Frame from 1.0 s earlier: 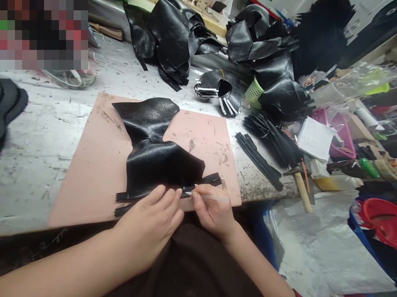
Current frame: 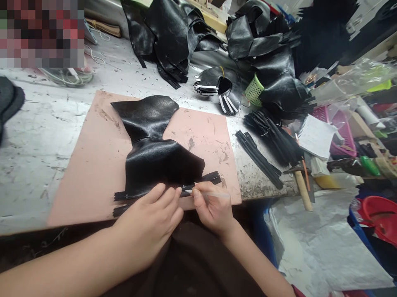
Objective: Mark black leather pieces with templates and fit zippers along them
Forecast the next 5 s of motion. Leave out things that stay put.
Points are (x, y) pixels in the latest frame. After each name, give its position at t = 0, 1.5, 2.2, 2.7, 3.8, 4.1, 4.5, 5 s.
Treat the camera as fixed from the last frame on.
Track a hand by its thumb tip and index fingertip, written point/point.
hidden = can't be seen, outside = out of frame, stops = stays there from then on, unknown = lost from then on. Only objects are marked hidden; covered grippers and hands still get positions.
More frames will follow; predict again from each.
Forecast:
black leather boot piece: (154, 147) (154, 147) (154, 147) (154, 147) (154, 147) (154, 147) (130, 142) (142, 141)
black zippers: (177, 189) (177, 189) (177, 189) (177, 189) (235, 176) hidden hidden hidden
thin black leather strip: hidden hidden hidden hidden hidden hidden (20, 116) outside
left hand: (173, 223)/(178, 208) (172, 223)/(176, 211) (172, 223)/(177, 210) (171, 224)/(177, 210) (101, 216)/(128, 210) (97, 178)/(110, 178) outside outside
right hand: (198, 191)/(191, 193) (197, 193)/(192, 193) (198, 192)/(193, 194) (198, 192)/(193, 194) (249, 166)/(245, 164) unknown

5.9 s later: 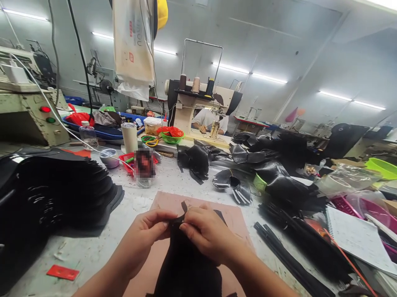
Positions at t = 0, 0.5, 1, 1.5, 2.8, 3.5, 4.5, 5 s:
black leather boot piece: (189, 264) (191, 268) (192, 269) (193, 274) (192, 272) (192, 275) (195, 271) (193, 263)
thin black leather strip: (180, 216) (181, 223) (181, 226) (194, 206) (197, 208) (197, 203) (200, 201) (206, 200)
left hand: (174, 223)/(176, 216) (176, 228)/(178, 221) (173, 229)/(177, 221) (177, 231)/(174, 238) (180, 233)/(181, 238) (185, 234)/(182, 243) (194, 228)/(189, 230) (195, 218)/(185, 220)
right hand: (182, 226)/(187, 236) (184, 229)/(191, 238) (185, 232)/(188, 238) (187, 231)/(190, 238) (195, 229)/(198, 238) (196, 229)/(197, 235) (202, 221)/(200, 227) (204, 213)/(204, 224)

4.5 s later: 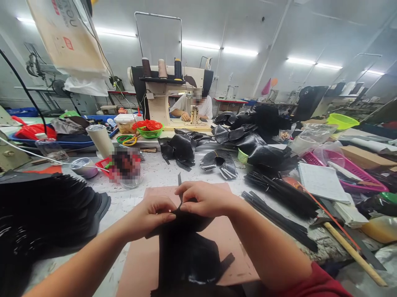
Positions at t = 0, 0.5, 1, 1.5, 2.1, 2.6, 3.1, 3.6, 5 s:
thin black leather strip: (181, 190) (184, 187) (186, 190) (182, 192) (184, 185) (184, 194) (183, 196) (182, 198) (186, 191)
left hand: (177, 216)/(174, 220) (175, 206)/(168, 212) (175, 210)/(179, 207) (178, 203)/(178, 205) (177, 206)/(181, 206) (178, 206)/(183, 206) (181, 206)/(181, 207) (179, 206)/(180, 206) (178, 202)/(185, 204)
right hand: (184, 207)/(184, 213) (184, 200)/(187, 210) (183, 202)/(183, 209) (185, 200)/(186, 204) (186, 200)/(185, 205) (189, 203)/(192, 206) (189, 202)/(191, 206) (188, 207)/(189, 206) (190, 200)/(192, 203)

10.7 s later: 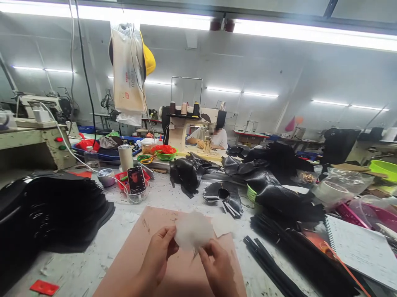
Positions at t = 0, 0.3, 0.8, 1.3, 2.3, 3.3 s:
translucent white template: (188, 230) (167, 216) (157, 214) (149, 212) stops
translucent white template: (200, 232) (249, 231) (252, 238) (234, 256) (209, 223) (220, 229)
translucent white template: (222, 224) (222, 224) (222, 224) (220, 214) (187, 215) (154, 228)
left hand: (181, 226)/(178, 235) (162, 208)/(161, 214) (166, 196)/(168, 198) (214, 205)/(213, 205) (182, 211)/(176, 214) (151, 232)/(150, 232)
right hand: (199, 246)/(199, 255) (254, 244)/(251, 249) (264, 247)/(264, 257) (247, 252)/(247, 261) (226, 226)/(223, 227) (166, 243)/(166, 248)

